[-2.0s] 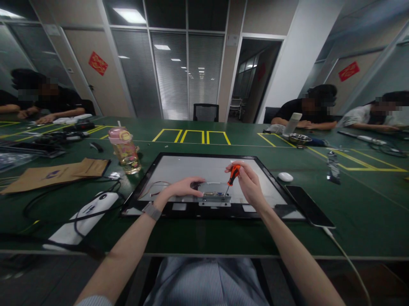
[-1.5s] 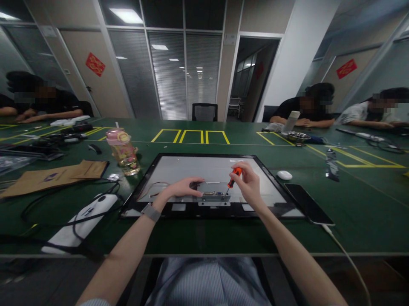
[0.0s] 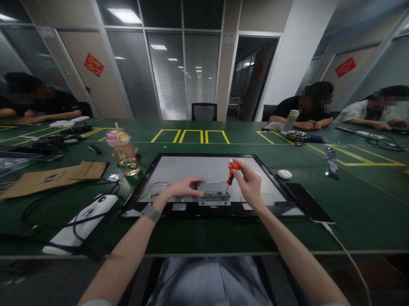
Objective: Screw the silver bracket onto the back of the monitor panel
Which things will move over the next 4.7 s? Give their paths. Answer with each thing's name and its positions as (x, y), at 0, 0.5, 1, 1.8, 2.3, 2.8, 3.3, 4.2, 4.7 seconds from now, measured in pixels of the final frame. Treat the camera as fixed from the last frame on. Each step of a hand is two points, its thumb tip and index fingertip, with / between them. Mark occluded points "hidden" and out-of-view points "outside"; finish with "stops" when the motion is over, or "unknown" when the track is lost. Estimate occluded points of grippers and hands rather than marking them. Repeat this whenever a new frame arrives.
right hand: (235, 172)/(234, 161) (239, 168)/(233, 163) (240, 168)/(233, 167) (240, 168)/(234, 168) (238, 169)/(230, 168) (238, 169)/(230, 161) (236, 171)/(232, 166) (241, 167)/(235, 165) (240, 169)/(234, 171)

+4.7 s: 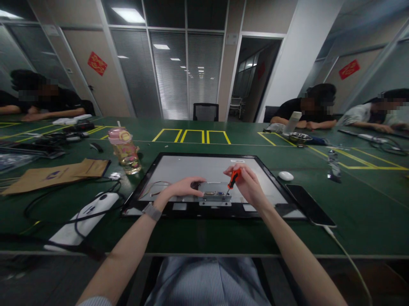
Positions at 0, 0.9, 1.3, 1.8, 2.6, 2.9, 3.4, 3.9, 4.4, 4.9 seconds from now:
right hand: (241, 170)/(235, 172) (242, 169)/(236, 170) (240, 170)/(233, 167) (239, 172)/(233, 167) (236, 172)/(234, 165) (239, 170)/(232, 164) (237, 172)/(234, 166) (236, 172)/(233, 164) (237, 172)/(233, 166) (234, 173)/(236, 169)

